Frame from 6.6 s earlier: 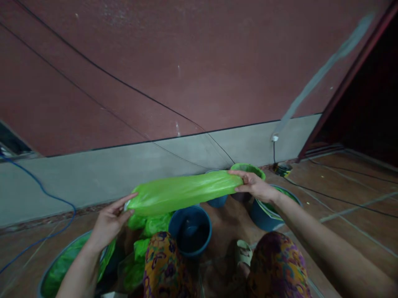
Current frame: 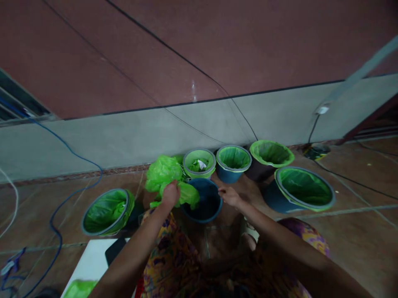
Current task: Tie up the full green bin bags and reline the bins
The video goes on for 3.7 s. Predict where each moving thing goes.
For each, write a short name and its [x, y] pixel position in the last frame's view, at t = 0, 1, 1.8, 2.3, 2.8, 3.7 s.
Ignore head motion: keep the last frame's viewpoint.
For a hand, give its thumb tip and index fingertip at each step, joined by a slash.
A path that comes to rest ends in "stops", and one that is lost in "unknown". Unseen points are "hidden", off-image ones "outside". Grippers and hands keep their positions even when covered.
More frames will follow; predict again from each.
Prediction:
green plastic bin bag: [184, 195] [201, 201] [213, 203] [216, 199] [209, 206] [208, 207]
left hand: [177, 188]/[178, 187] [196, 181]/[195, 177] [206, 195]/[209, 197] [201, 213]/[201, 212] [202, 198]/[202, 196] [188, 192]/[187, 193]
right hand: [218, 194]/[216, 195] [220, 204]/[219, 203] [213, 194]/[211, 191] [221, 183]/[218, 184] unknown

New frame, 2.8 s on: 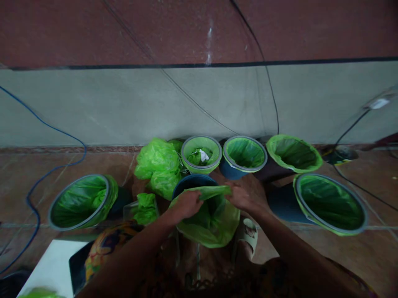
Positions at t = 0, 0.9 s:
left hand: [200, 203]/[200, 199] [183, 190]/[182, 190]

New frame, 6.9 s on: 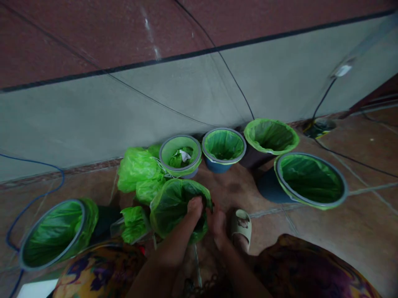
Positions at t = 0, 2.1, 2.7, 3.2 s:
left hand: [200, 203]/[202, 204] [183, 200]/[186, 200] [164, 187]/[164, 184] [158, 195]/[159, 194]
right hand: [209, 209]/[211, 201] [192, 180]/[189, 179] [188, 186]/[187, 185] [170, 183]/[167, 184]

